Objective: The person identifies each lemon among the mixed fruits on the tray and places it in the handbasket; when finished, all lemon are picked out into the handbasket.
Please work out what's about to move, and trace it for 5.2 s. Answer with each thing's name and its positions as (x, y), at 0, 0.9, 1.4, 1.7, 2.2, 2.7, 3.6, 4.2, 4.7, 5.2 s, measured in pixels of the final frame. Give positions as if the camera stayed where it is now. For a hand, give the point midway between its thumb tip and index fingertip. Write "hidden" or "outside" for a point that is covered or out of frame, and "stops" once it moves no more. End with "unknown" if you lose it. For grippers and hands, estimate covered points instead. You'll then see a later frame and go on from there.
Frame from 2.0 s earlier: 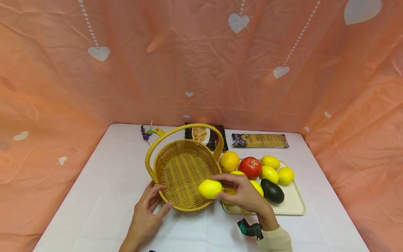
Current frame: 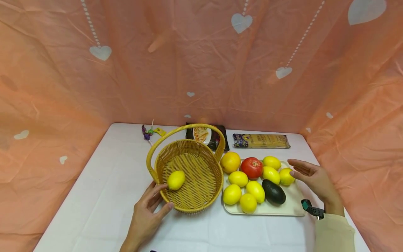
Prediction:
yellow lemon: (287, 176) (289, 187) (294, 185) (277, 187) (233, 188) (209, 191) (183, 180) stops
right hand: (288, 168) (290, 188) (296, 185) (279, 185) (235, 186) (208, 189) (199, 193) (257, 198) (262, 199) (257, 193)

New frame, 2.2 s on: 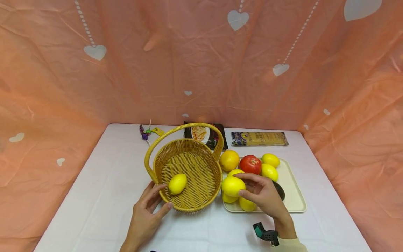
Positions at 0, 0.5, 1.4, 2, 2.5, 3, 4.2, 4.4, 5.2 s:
yellow lemon: (233, 186) (208, 189) (181, 178) stops
yellow lemon: (255, 188) (255, 188) (255, 188) (255, 188) (255, 188) (254, 187) (241, 180) (227, 182) (183, 196)
right hand: (235, 184) (207, 187) (199, 192) (257, 196) (262, 197) (257, 191) (243, 179) (228, 179) (183, 195)

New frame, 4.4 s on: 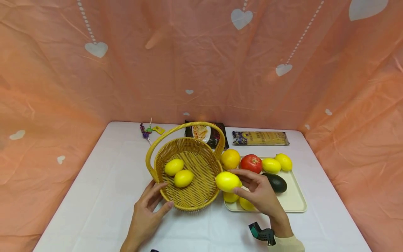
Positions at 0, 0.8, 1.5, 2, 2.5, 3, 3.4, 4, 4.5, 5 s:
yellow lemon: (228, 182) (184, 197) (175, 184) stops
yellow lemon: (247, 204) (247, 204) (247, 204) (247, 204) (253, 197) (250, 189) (229, 186) (202, 195) (190, 197) (188, 195)
right hand: (229, 179) (184, 195) (232, 188) (248, 197) (252, 194) (250, 186) (228, 182) (196, 191) (184, 192) (222, 182)

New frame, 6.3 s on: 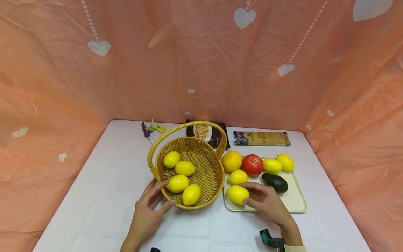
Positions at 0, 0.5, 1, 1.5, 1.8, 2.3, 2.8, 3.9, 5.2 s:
yellow lemon: (238, 195) (225, 184) (202, 194) (183, 193) (179, 191) (202, 191) stops
yellow lemon: (285, 163) (285, 163) (285, 163) (285, 163) (285, 163) (285, 163) (285, 163) (286, 163) (225, 188)
right hand: (239, 192) (228, 182) (199, 190) (180, 191) (179, 188) (244, 168) (292, 160) (286, 161) (226, 185)

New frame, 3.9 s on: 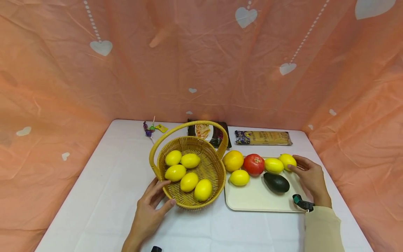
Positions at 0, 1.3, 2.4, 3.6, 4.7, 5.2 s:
yellow lemon: (288, 162) (226, 187) (182, 195) stops
right hand: (288, 160) (227, 184) (218, 179) (276, 166) (280, 166) (273, 166)

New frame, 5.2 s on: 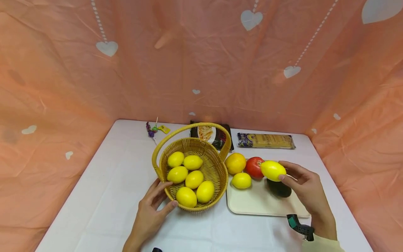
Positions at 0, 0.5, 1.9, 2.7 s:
yellow lemon: (273, 171) (228, 186) (195, 199) (195, 199)
yellow lemon: (241, 181) hidden (242, 180) (249, 184)
right hand: (276, 169) (229, 183) (239, 177) (246, 182)

